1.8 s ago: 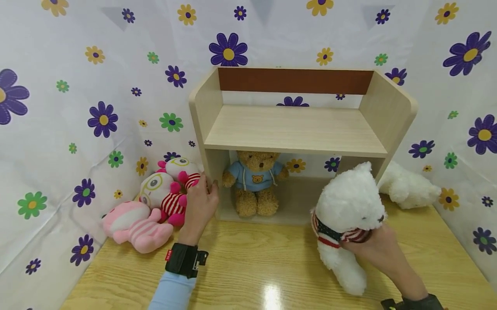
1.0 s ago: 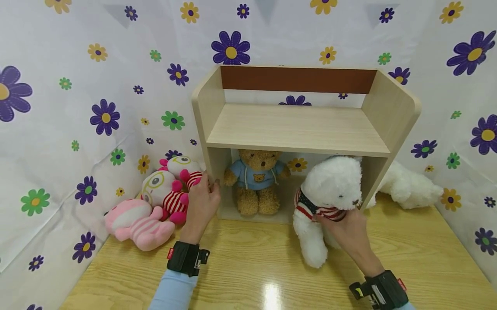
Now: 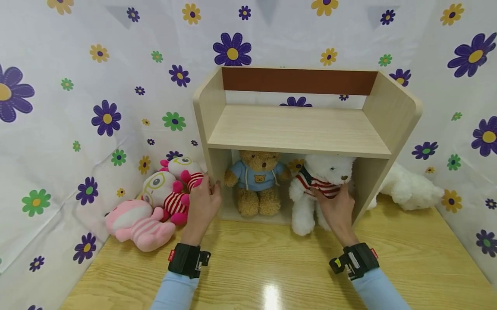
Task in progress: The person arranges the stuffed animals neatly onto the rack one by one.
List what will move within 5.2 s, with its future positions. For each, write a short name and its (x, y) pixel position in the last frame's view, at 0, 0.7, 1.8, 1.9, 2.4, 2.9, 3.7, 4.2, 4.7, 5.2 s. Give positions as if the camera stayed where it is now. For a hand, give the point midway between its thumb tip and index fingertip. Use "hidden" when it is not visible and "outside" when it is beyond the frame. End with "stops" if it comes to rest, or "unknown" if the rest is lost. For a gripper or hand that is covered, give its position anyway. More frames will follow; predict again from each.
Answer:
white teddy bear in striped sweater: (321, 186) (318, 177) (308, 179) (306, 179) (296, 180) (293, 180) (295, 181) stops
right hand: (312, 179) (311, 168) (298, 177) (298, 176) (288, 176) (285, 177) (292, 181) (303, 207) (339, 216) (387, 204)

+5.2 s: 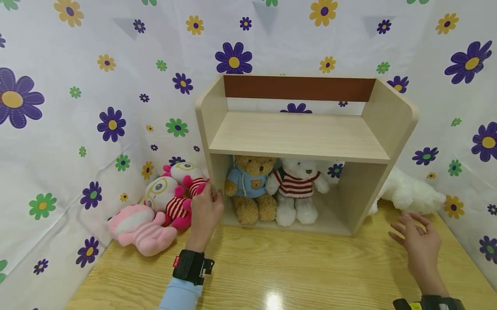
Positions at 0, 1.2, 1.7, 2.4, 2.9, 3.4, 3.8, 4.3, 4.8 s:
plain white teddy bear: (410, 193) hidden (410, 194) (423, 198) (418, 202) (405, 217) (404, 216) (400, 219) (400, 219)

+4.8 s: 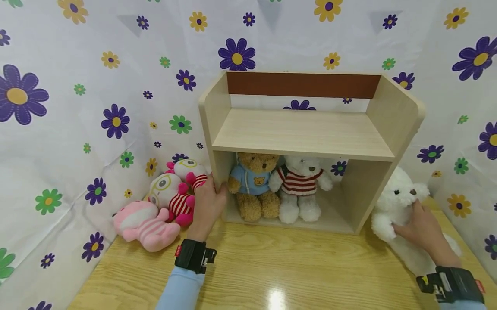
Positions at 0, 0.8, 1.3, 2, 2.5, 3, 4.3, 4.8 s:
plain white teddy bear: (404, 217) (416, 218) (416, 226) (405, 234) (393, 240) (357, 227) (335, 189) (331, 185)
right hand: (385, 209) (396, 213) (395, 225) (387, 233) (375, 238) (344, 220) (326, 186) (321, 180)

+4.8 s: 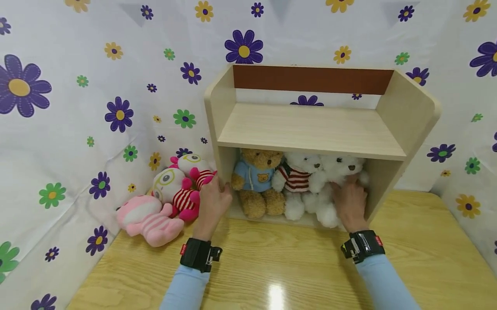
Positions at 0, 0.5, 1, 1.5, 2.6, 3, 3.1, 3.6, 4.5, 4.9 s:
left hand: (221, 180) (221, 183) (221, 182) (221, 183) (206, 188) (171, 195) (166, 200) (151, 211) (147, 217) (144, 218)
right hand: (327, 178) (326, 183) (316, 211) (316, 204) (346, 197) (363, 192) (366, 191) (371, 185) (368, 186) (366, 189)

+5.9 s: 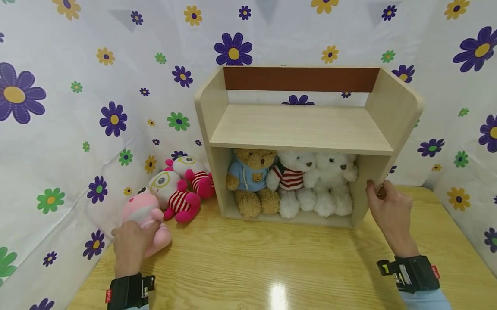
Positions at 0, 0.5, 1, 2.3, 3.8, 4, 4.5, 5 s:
pink frog plush toy: (146, 221) (146, 222) (145, 221) (154, 182) (223, 195) (235, 199) (261, 205) (294, 211)
left hand: (150, 224) (154, 222) (150, 221) (158, 191) (219, 207) (228, 209) (250, 217) (275, 220)

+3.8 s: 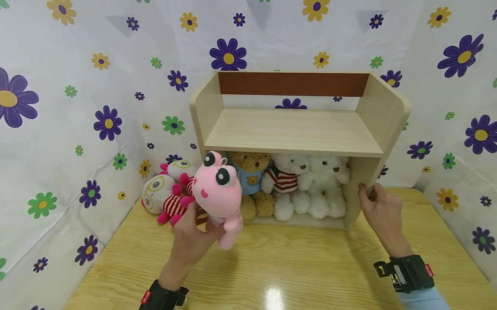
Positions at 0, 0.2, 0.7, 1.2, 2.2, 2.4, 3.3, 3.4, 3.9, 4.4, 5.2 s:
pink frog plush toy: (218, 197) (230, 201) (257, 207) (289, 212) (330, 205) (337, 203) (357, 162) (357, 157) (361, 108) (364, 95) (344, 92)
left hand: (214, 209) (223, 211) (245, 219) (270, 221) (305, 213) (311, 211) (327, 183) (327, 180) (331, 142) (335, 130) (346, 134)

